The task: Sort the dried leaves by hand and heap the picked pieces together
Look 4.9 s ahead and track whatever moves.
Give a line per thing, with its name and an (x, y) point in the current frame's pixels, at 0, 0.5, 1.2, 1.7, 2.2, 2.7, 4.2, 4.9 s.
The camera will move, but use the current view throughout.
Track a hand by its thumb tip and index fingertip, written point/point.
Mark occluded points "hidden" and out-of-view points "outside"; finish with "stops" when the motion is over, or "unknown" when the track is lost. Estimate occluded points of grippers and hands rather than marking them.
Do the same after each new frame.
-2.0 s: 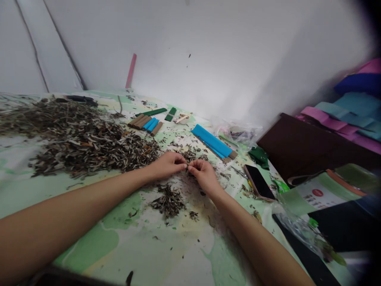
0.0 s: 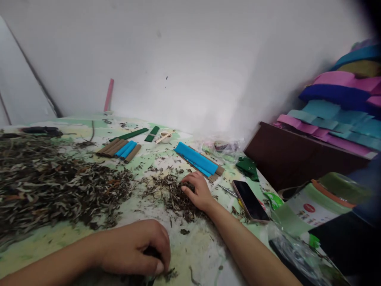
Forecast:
left hand: (169, 275)/(170, 283) (169, 211)/(167, 221) (162, 199)/(164, 197) (162, 200)/(164, 199) (165, 202)/(169, 200) (164, 202)/(165, 205) (162, 203)/(161, 206) (162, 199)/(159, 204)
right hand: (181, 187)/(181, 184) (184, 179)/(184, 183) (177, 200)/(176, 201) (172, 193)/(173, 196) (166, 197)/(167, 200) (168, 196)/(169, 201) (167, 200)/(168, 205) (166, 201)/(168, 212)

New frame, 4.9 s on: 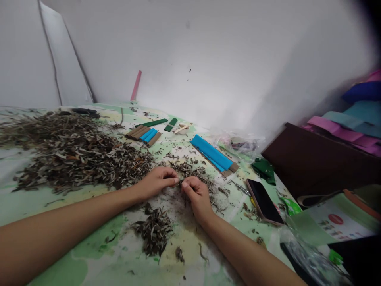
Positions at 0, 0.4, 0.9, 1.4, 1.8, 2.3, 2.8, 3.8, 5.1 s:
small dried leaf piece: (180, 181) (179, 182) (176, 193) (176, 214) hidden hidden hidden hidden hidden
small dried leaf piece: hidden hidden hidden hidden hidden (186, 167) (181, 182) (184, 182) (181, 184)
left hand: (179, 181)/(176, 185) (180, 183)/(175, 188) (177, 193)/(173, 197) (177, 212)/(176, 220) (181, 193)/(175, 203) (175, 169)/(171, 180) (181, 183)/(183, 181) (181, 183)/(183, 182) (180, 184)/(180, 185)
right hand: (183, 183)/(184, 193) (182, 184)/(180, 183) (190, 178)/(187, 183) (190, 181)/(183, 176) (188, 180)/(185, 181) (185, 168)/(184, 168) (179, 182)/(178, 186) (185, 182)/(185, 179) (183, 185)/(184, 183)

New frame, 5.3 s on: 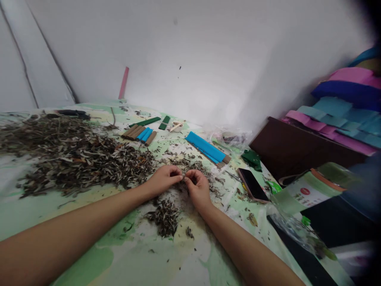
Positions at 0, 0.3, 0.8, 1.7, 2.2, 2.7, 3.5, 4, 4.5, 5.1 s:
small dried leaf piece: (183, 177) (183, 177) (183, 174) (180, 170) (180, 176) (181, 188) hidden hidden hidden hidden
small dried leaf piece: hidden hidden hidden hidden hidden (193, 172) (186, 176) (183, 177) (185, 178) (183, 173)
left hand: (182, 177)/(181, 180) (180, 175)/(180, 177) (182, 173)/(180, 180) (180, 171)/(178, 174) (182, 177)/(173, 185) (182, 191)/(177, 191) (185, 179)/(185, 178) (181, 178)/(180, 180) (185, 178)/(184, 176) (184, 174)/(179, 176)
right hand: (185, 178)/(186, 177) (186, 178)/(187, 176) (186, 177)/(187, 175) (187, 176)/(189, 175) (189, 175)/(186, 175) (194, 172)/(192, 172) (188, 176)/(186, 173) (186, 178)/(186, 177) (184, 180)/(183, 180) (226, 166)/(232, 162)

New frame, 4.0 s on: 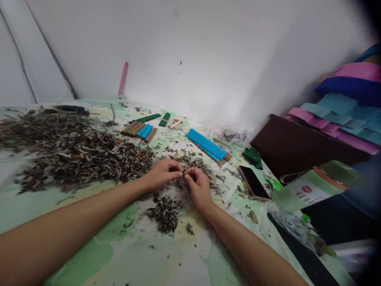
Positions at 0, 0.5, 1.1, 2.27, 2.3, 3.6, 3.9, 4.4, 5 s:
right hand: (186, 176)/(186, 174) (184, 177)/(183, 177) (227, 164)/(233, 160) (244, 179)/(256, 178) (244, 179)/(256, 178) (243, 179)/(255, 178) (245, 180)/(256, 178) (184, 168)/(183, 175) (189, 171)/(189, 176)

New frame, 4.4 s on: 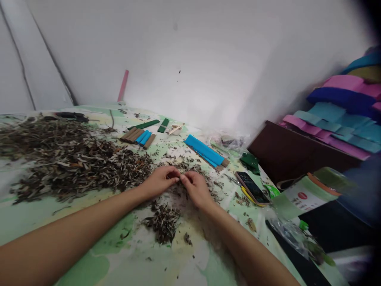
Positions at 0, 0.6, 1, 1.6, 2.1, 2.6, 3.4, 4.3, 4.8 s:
small dried leaf piece: hidden hidden hidden hidden (191, 177) (181, 183) (181, 183) (183, 184) (181, 181)
left hand: (179, 180)/(180, 179) (179, 182)/(181, 180) (181, 183)/(182, 182) (179, 185)/(177, 189) (176, 185)/(177, 189) (179, 183)/(180, 185) (180, 183)/(181, 184) (181, 185)/(181, 186) (181, 182)/(176, 189)
right hand: (182, 175)/(181, 182) (187, 179)/(187, 183) (182, 183)/(183, 187) (189, 180)/(188, 181) (193, 179)/(190, 177) (182, 185)/(180, 184) (182, 185)/(184, 189) (184, 184)/(184, 187) (187, 180)/(184, 182)

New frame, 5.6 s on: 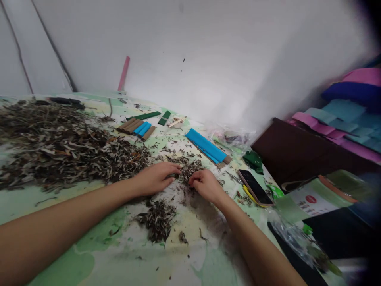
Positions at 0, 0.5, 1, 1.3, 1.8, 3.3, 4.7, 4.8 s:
left hand: (173, 179)/(181, 175) (177, 188)/(181, 190) (176, 196)/(176, 199) (177, 183)/(179, 186) (179, 183)/(180, 184) (178, 178)/(179, 180) stops
right hand: (196, 182)/(188, 185) (195, 184)/(194, 185) (189, 183)/(189, 184) (193, 180)/(190, 183) (186, 181)/(183, 183) stops

